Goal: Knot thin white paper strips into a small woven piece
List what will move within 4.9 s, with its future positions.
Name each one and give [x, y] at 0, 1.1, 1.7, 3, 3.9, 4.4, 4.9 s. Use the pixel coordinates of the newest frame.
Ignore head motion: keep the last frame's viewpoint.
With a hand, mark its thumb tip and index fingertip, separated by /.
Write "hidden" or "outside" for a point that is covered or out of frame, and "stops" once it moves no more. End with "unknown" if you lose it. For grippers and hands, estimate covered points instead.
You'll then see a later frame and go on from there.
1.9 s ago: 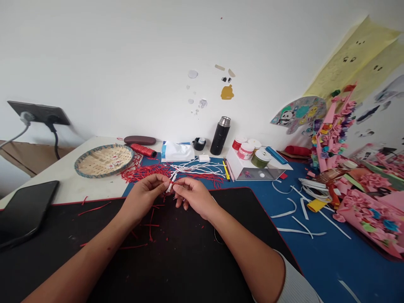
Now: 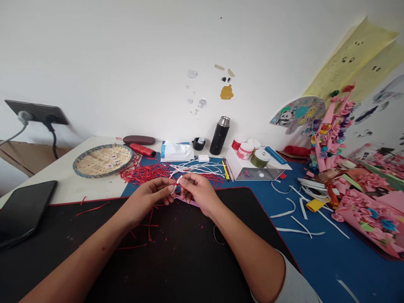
small knotted white paper strip piece: [177, 183] [175, 186] [172, 184] [170, 178] [176, 183] stops
left hand: [177, 187]/[178, 186] [179, 190]/[175, 195] [173, 182]/[167, 183] [175, 185]/[171, 181] [177, 189]/[177, 182] [175, 187]/[175, 182] [74, 185]/[50, 181]
right hand: [177, 178]/[179, 183] [175, 181]/[175, 184] [174, 185]/[174, 187] [181, 175]/[181, 179] [173, 186]/[174, 187] [172, 186]/[175, 189] [176, 182]/[178, 185]

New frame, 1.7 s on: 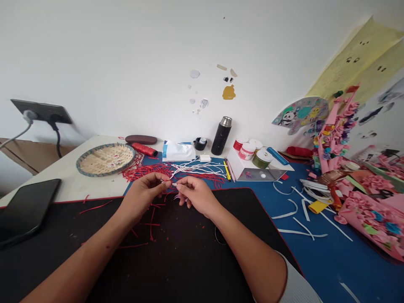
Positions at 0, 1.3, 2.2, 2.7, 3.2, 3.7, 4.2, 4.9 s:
black smartphone: [27, 210] [27, 210] [27, 210] [27, 210] [36, 209] [39, 203] [41, 197] [36, 201]
left hand: [174, 182]/[169, 182] [177, 184]/[173, 180] [179, 189]/[178, 182] [176, 187]/[177, 182] [77, 183]/[54, 179] unknown
right hand: [176, 185]/[176, 186] [183, 175]/[183, 178] [175, 186]/[176, 186] [174, 186]/[177, 188] [178, 181]/[180, 185] [178, 180]/[180, 184] [174, 185]/[176, 189] [173, 188]/[176, 191]

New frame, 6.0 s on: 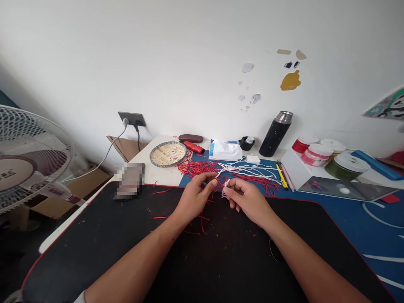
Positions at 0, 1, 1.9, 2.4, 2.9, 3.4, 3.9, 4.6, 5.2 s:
left hand: [217, 180]/[218, 176] [229, 187]/[227, 187] [226, 189]/[221, 188] [224, 185]/[218, 185] [226, 187]/[220, 186] [228, 189]/[222, 191] [229, 191]/[223, 195] stops

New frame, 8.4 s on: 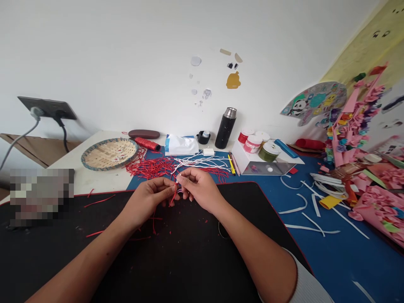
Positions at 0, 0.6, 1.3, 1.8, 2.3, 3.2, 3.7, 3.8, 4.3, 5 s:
left hand: [182, 187]/[178, 192] [182, 184]/[178, 191] [181, 185]/[177, 191] [181, 185]/[176, 192] [181, 186]/[175, 192] [178, 180]/[180, 187] [179, 184]/[177, 193] [179, 183]/[176, 192] [177, 184]/[177, 190] [174, 180]/[174, 186]

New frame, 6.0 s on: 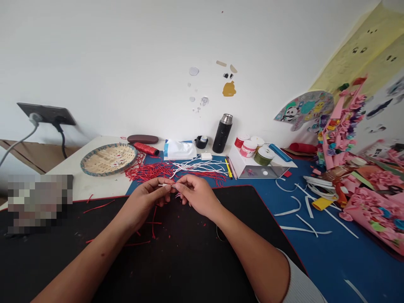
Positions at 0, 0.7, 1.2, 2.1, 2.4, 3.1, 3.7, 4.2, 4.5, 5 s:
small knotted white paper strip piece: [170, 186] [175, 190] [182, 200] [172, 187] [171, 187] [174, 189] [168, 182] [164, 179] [164, 180] [168, 183]
pink curved tweezers: [179, 195] [179, 195] [179, 195] [179, 195] [179, 195] [179, 195] [179, 195] [180, 198] [175, 202] [172, 191]
left hand: [173, 185]/[174, 185] [175, 187]/[171, 188] [183, 199]/[180, 201] [175, 188]/[170, 187] [174, 185]/[171, 187] [174, 185]/[170, 187] [169, 179]/[167, 181] [164, 177]/[163, 177] [162, 177]/[163, 178] [166, 180]/[166, 180]
right hand: [175, 184]/[176, 189] [178, 184]/[179, 188] [177, 186]/[177, 190] [176, 186]/[176, 188] [176, 187]/[176, 189] [177, 184]/[177, 189] [181, 183]/[182, 185] [189, 199]/[190, 196] [181, 193]/[182, 196] [178, 187]/[178, 193]

